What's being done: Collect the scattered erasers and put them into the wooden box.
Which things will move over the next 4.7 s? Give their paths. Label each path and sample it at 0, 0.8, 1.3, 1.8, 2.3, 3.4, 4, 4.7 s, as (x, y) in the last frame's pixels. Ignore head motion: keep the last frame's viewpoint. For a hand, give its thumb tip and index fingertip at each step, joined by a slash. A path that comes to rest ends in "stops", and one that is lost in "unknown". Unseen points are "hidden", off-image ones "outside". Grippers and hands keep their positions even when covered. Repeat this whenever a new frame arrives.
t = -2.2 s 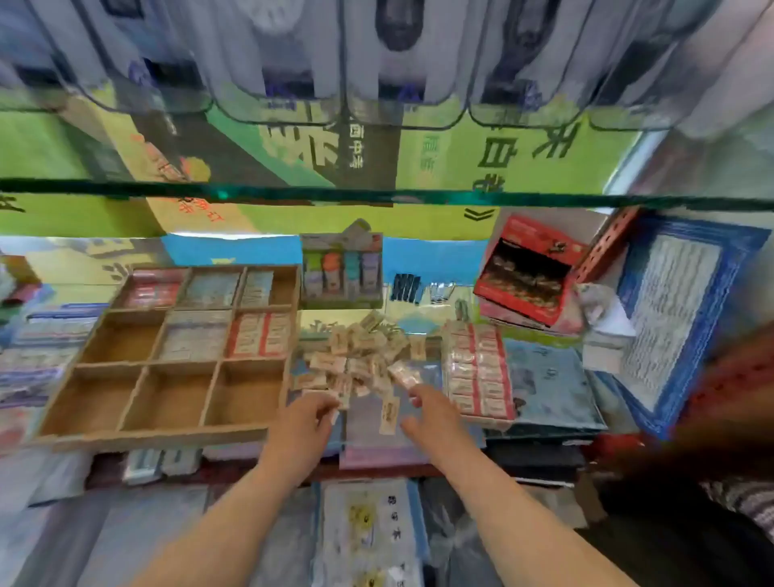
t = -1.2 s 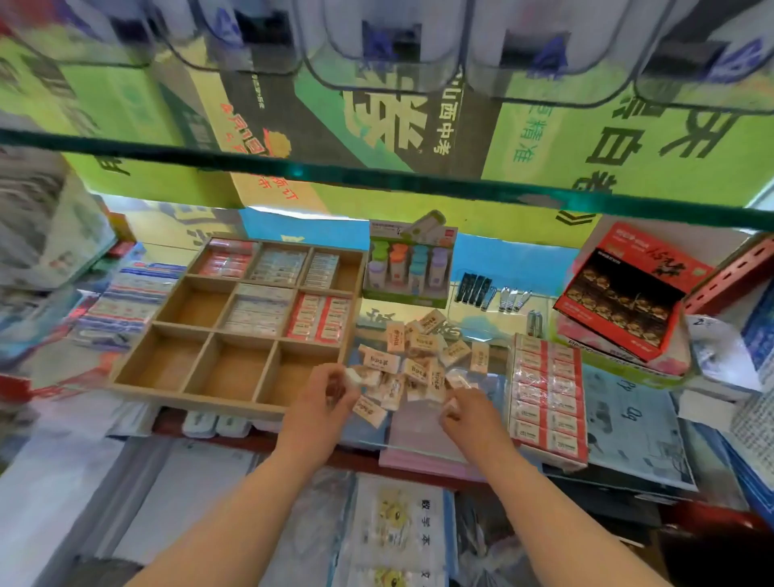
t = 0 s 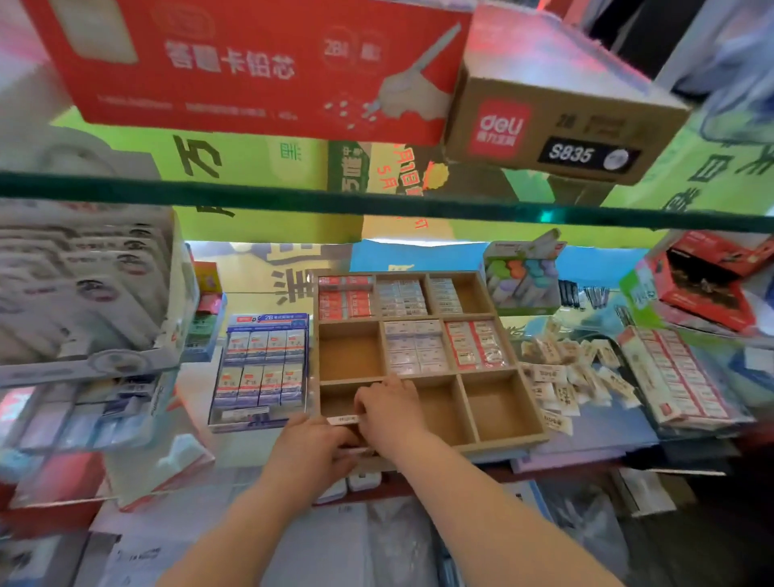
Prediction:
beige sleeved eraser: (343, 420) (361, 450) stops
beige sleeved eraser: hidden hidden hidden (571, 421) (571, 421) (571, 421) (567, 415) (395, 383)
beige sleeved eraser: hidden hidden hidden hidden (554, 400) (535, 389) (528, 384) (519, 378)
left hand: (363, 438)/(366, 423) (377, 411)/(383, 398) (547, 377)/(544, 357) (547, 384)/(542, 365) (558, 412)/(554, 400) (553, 420)/(546, 405) (563, 405)/(560, 398) (401, 393)/(403, 385)
right hand: (357, 405)/(353, 402) (490, 377)/(484, 361) (567, 381)/(561, 351) (568, 387)/(551, 356) (577, 396)/(564, 362) (551, 393)/(552, 384) (542, 391)/(551, 392) (522, 389)/(524, 379)

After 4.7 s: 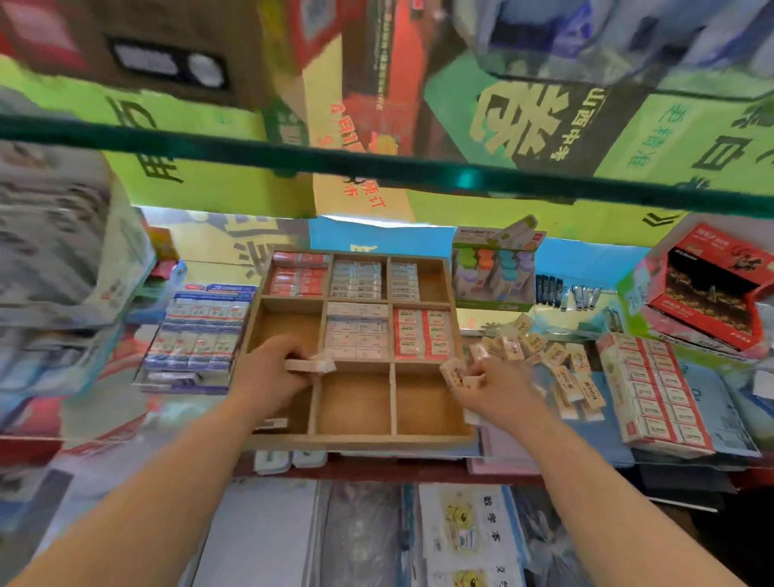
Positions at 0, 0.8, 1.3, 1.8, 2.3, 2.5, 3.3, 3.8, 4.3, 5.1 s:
beige sleeved eraser: (310, 364) hidden hidden (252, 403) stops
beige sleeved eraser: (457, 374) (279, 383) (293, 390) (297, 385) stops
beige sleeved eraser: hidden hidden hidden hidden hidden hidden (459, 367) (364, 398) (352, 405) (352, 405)
beige sleeved eraser: hidden (502, 401) (502, 401) (521, 401) (537, 401) (542, 401) (536, 389) (528, 379) (373, 372) (348, 394)
left hand: (315, 375)/(310, 366) (263, 400)/(274, 383) (257, 379)/(276, 360) (394, 384)/(403, 373) (491, 372)/(487, 347) (504, 359)/(488, 348) (461, 388)/(447, 338) (372, 415)/(359, 363) (331, 409)/(330, 379) (327, 386)/(330, 357)
right hand: (448, 385)/(457, 376) (275, 378)/(285, 363) (291, 365)/(297, 351) (506, 389)/(505, 371) (523, 399)/(526, 366) (534, 405)/(527, 386) (532, 395)/(532, 365) (519, 383)/(519, 365) (357, 378)/(357, 350) (406, 366)/(400, 346)

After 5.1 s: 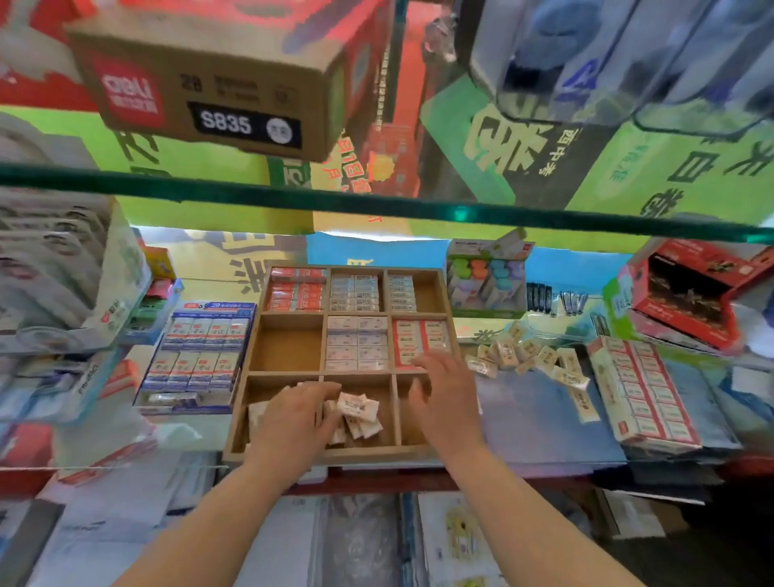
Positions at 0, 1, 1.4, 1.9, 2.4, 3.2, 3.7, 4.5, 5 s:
beige sleeved eraser: (480, 366) (480, 366) (494, 364) (358, 408) (344, 424) (370, 406) stops
beige sleeved eraser: hidden hidden (536, 380) (454, 376) (364, 395) (396, 371) (435, 381) hidden hidden
left hand: (340, 399)/(340, 370) (488, 399)/(470, 364) (505, 394)/(511, 352) (358, 440)/(359, 410) (343, 438)/(344, 408) (360, 405)/(345, 369) (371, 396)/(370, 374) (496, 370)/(495, 342) (496, 372)/(495, 353)
right hand: (415, 376)/(408, 356) (537, 385)/(518, 366) (534, 378)/(524, 362) (444, 379)/(439, 360) (352, 400)/(345, 378) (387, 371)/(388, 377) (428, 380)/(432, 374) (559, 404)/(583, 366) (573, 403)/(559, 380)

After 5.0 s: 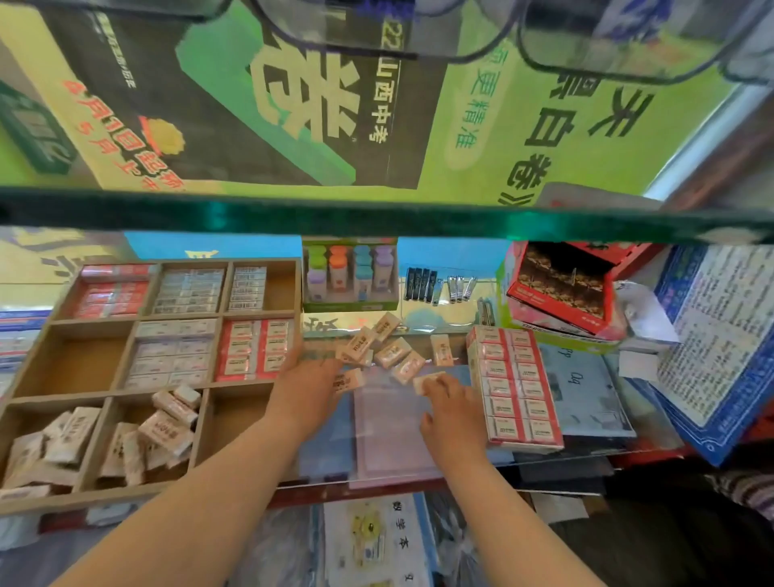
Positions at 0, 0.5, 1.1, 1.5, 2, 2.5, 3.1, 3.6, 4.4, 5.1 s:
beige sleeved eraser: (347, 381) (221, 415) (248, 430) (237, 435) (237, 435) (237, 435) (237, 435) hidden hidden hidden
beige sleeved eraser: (429, 382) (406, 396) (347, 388) (225, 415) (236, 410) (246, 404) stops
beige sleeved eraser: (393, 352) (393, 352) (393, 352) (393, 352) (396, 369) (399, 386) (413, 403) (365, 375) (313, 408) (263, 440)
beige sleeved eraser: (409, 367) (409, 367) (409, 367) (409, 367) (401, 384) (392, 403) (405, 421) (358, 389) (250, 436) (240, 437)
beige sleeved eraser: (359, 344) (359, 344) (359, 344) (359, 344) (359, 344) (359, 342) (370, 364) (294, 378) (88, 351) (97, 352)
beige sleeved eraser: hidden (352, 357) (352, 357) (352, 357) hidden hidden hidden (300, 388) (93, 362) (66, 380)
left hand: (340, 377)/(345, 354) (212, 437)/(201, 404) (219, 447)/(219, 410) (176, 457)/(183, 423) (301, 396)/(314, 353) (364, 362)/(345, 310) (371, 368)/(368, 346) (291, 392)/(287, 355) (63, 361)/(64, 330) (186, 397)/(198, 365)
right hand: (430, 405)/(420, 379) (416, 397)/(404, 374) (347, 396)/(351, 383) (232, 412)/(236, 390) (383, 379)/(378, 331) (391, 412)/(399, 369) (401, 430)/(411, 391) (341, 410)/(356, 360) (224, 420)/(233, 387) (365, 391)/(389, 371)

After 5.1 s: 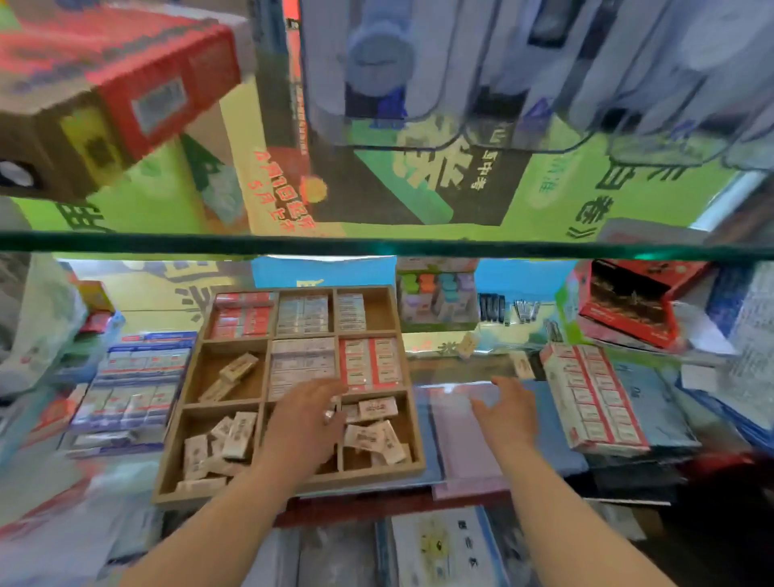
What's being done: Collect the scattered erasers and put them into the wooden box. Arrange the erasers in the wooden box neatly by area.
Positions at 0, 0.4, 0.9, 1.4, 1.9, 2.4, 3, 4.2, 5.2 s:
beige sleeved eraser: (521, 364) (523, 358) hidden hidden hidden (291, 349) (239, 371) (246, 386) (246, 386)
beige sleeved eraser: (467, 345) (467, 345) (456, 338) (445, 339) (458, 365) (275, 342) (229, 357) stops
left hand: (344, 398)/(347, 372) (428, 421)/(412, 373) (391, 427)/(359, 439) (384, 429)/(365, 453) (391, 446)/(361, 395) (216, 470)/(211, 439) (207, 475)/(217, 439) (212, 438)/(216, 421) (206, 458)/(215, 435)
right hand: (475, 397)/(490, 380) (525, 381)/(524, 364) (449, 339)/(480, 334) (436, 345)/(460, 337) (447, 375)/(459, 354) (263, 358)/(271, 328) (226, 367)/(226, 352) (232, 397)/(238, 378) (272, 393)/(282, 377)

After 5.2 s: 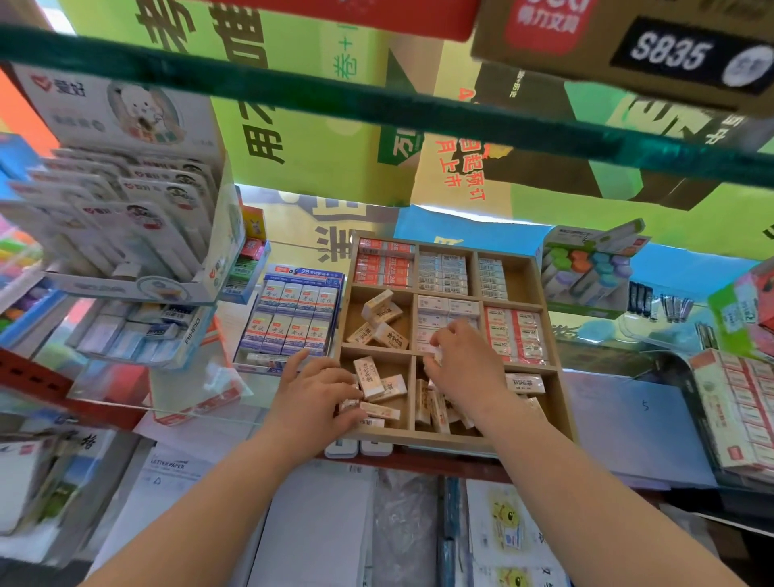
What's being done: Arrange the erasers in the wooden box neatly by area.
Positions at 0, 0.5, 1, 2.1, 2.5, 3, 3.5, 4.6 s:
beige sleeved eraser: (369, 376) (346, 393) (351, 385) (374, 398) (360, 387) (364, 386) (343, 354) (351, 378)
beige sleeved eraser: (391, 387) (391, 387) (391, 387) (392, 400) (388, 401) (393, 375) (388, 361) (363, 369)
left hand: (369, 399)/(370, 378) (340, 400)/(340, 377) (353, 382)/(339, 376) (342, 389)/(342, 384) (350, 394)/(339, 384) (353, 389)/(342, 378) (348, 361)/(346, 358) (340, 363)/(350, 358)
right hand: (424, 348)/(428, 334) (363, 376)/(365, 362) (368, 359)/(367, 354) (386, 393)/(385, 377) (387, 392)/(385, 379) (393, 366)/(392, 358) (394, 357)/(392, 349) (382, 365)/(386, 345)

